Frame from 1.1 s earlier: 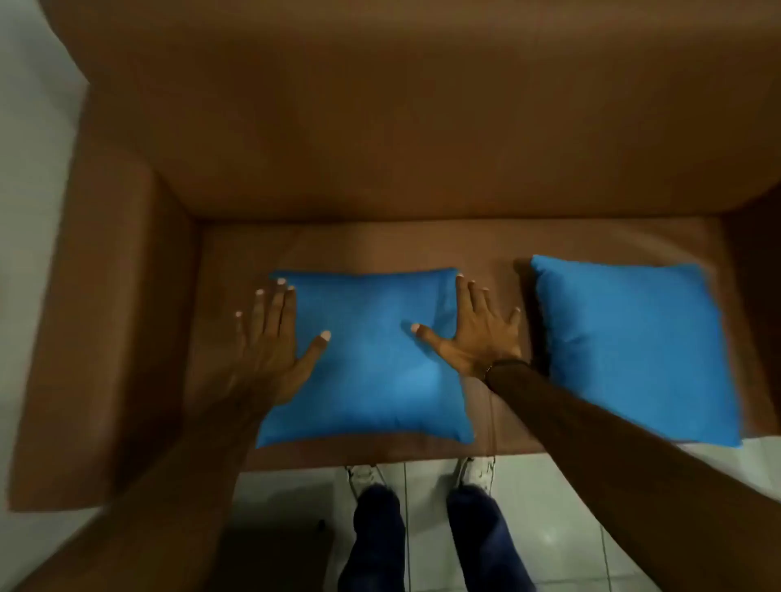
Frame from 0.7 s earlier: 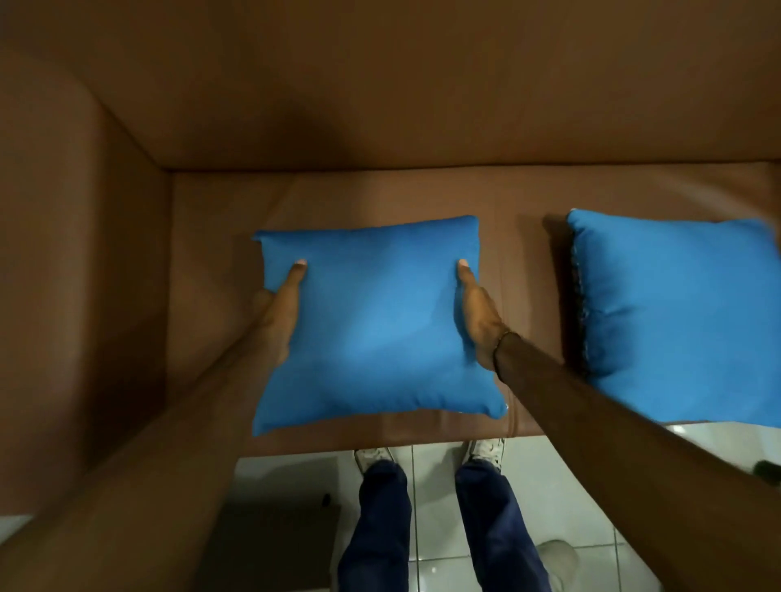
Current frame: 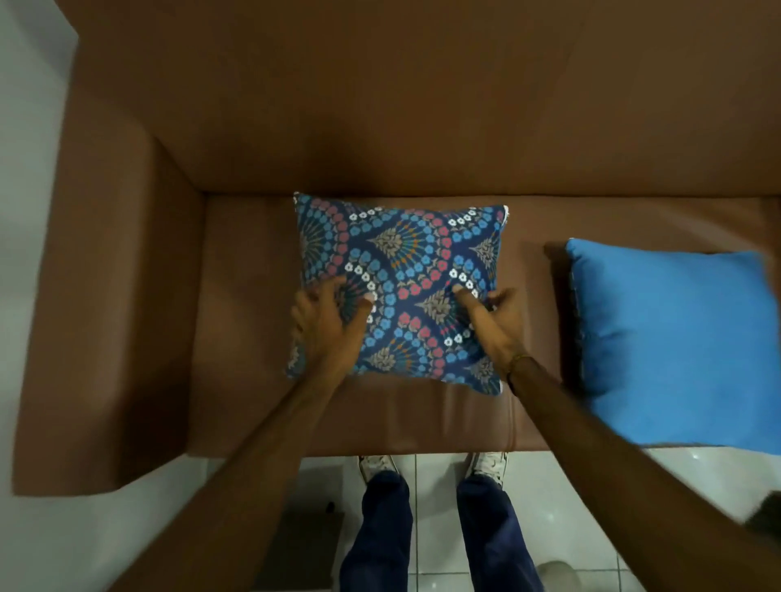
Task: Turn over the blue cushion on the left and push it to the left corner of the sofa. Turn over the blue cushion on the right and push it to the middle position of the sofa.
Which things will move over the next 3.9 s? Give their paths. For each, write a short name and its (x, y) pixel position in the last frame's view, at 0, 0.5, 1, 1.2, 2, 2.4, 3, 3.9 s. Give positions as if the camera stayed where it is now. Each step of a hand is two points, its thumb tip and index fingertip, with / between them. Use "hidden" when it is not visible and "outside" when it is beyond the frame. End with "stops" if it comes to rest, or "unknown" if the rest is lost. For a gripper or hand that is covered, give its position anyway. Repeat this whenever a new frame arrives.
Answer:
blue cushion with patterned side: (400, 293) (401, 288) (361, 166) (368, 181) (341, 185) stops
blue cushion with patterned side: (679, 345) (679, 345) (679, 345) (679, 345) (679, 345) (692, 348) (742, 323) outside
left hand: (370, 299)/(347, 281) (331, 248)/(311, 267) (278, 152)/(249, 147) (285, 146)/(258, 148) (461, 268)/(408, 289) (641, 285)/(589, 310) (679, 305)/(664, 307) (706, 190)/(647, 182)
right hand: (446, 285)/(479, 290) (453, 245)/(478, 252) (428, 176)/(463, 141) (431, 184)/(463, 155) (599, 260)/(636, 233) (765, 299)/(745, 318) outside outside

